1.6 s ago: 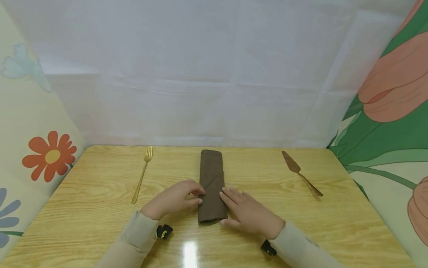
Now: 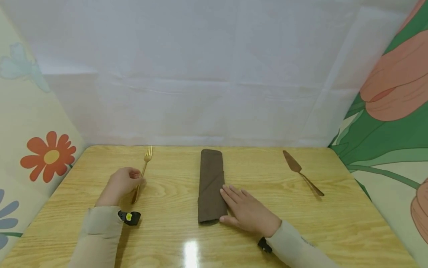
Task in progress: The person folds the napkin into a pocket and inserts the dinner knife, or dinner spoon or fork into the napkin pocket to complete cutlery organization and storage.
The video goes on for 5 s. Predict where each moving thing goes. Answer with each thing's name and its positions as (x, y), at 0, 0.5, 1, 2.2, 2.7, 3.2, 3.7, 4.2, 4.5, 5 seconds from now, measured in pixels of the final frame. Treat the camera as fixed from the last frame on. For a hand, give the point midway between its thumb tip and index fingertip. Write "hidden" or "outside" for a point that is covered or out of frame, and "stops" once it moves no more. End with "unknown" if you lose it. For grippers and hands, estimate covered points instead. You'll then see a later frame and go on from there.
gold fork: (142, 174) (143, 175) (146, 176) (153, 175) (166, 173) (175, 170) (187, 159) (198, 155) (202, 159) (205, 163)
left hand: (130, 175) (130, 179) (131, 187) (141, 179) (154, 176) (163, 172) (175, 163) (186, 161) (190, 163) (193, 171)

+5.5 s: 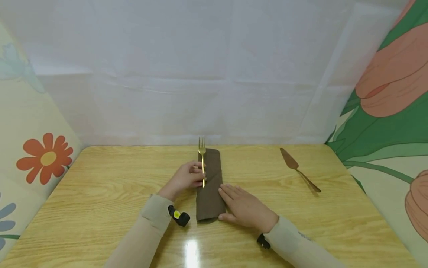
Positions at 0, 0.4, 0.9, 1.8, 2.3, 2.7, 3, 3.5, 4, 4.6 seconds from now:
gold fork: (203, 165) (203, 164) (204, 169) (202, 176) (202, 177) (202, 180) stops
left hand: (192, 170) (191, 162) (193, 169) (191, 176) (191, 177) (191, 180) (191, 181) (189, 180) (190, 178) (192, 204)

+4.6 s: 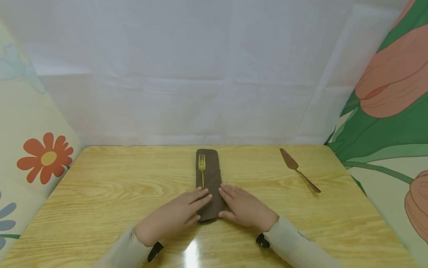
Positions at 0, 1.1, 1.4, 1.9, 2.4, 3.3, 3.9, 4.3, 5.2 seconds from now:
copper cake-server knife: (297, 170) (297, 170) (296, 170) (297, 171) (297, 172) (286, 170) (275, 158) (262, 159) (242, 155)
left hand: (192, 204) (193, 213) stops
right hand: (206, 200) (276, 160) (283, 165) (285, 173) (285, 176) (271, 171) (261, 163) (247, 162) (228, 158)

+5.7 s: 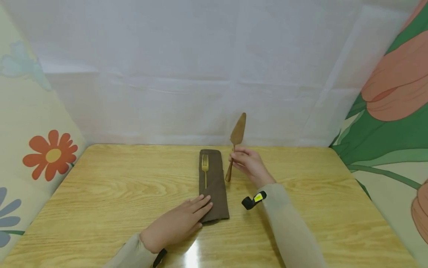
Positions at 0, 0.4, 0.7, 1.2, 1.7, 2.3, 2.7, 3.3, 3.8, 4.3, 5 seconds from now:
copper cake-server knife: (234, 148) (223, 144) (219, 145) (218, 153) (216, 159) (216, 160) (215, 167) (215, 166) (216, 170) (217, 175) hidden
right hand: (218, 152) (208, 148) (204, 148) (202, 157) (202, 160) (206, 153) (205, 161) (206, 150) (205, 155) (206, 164) unknown

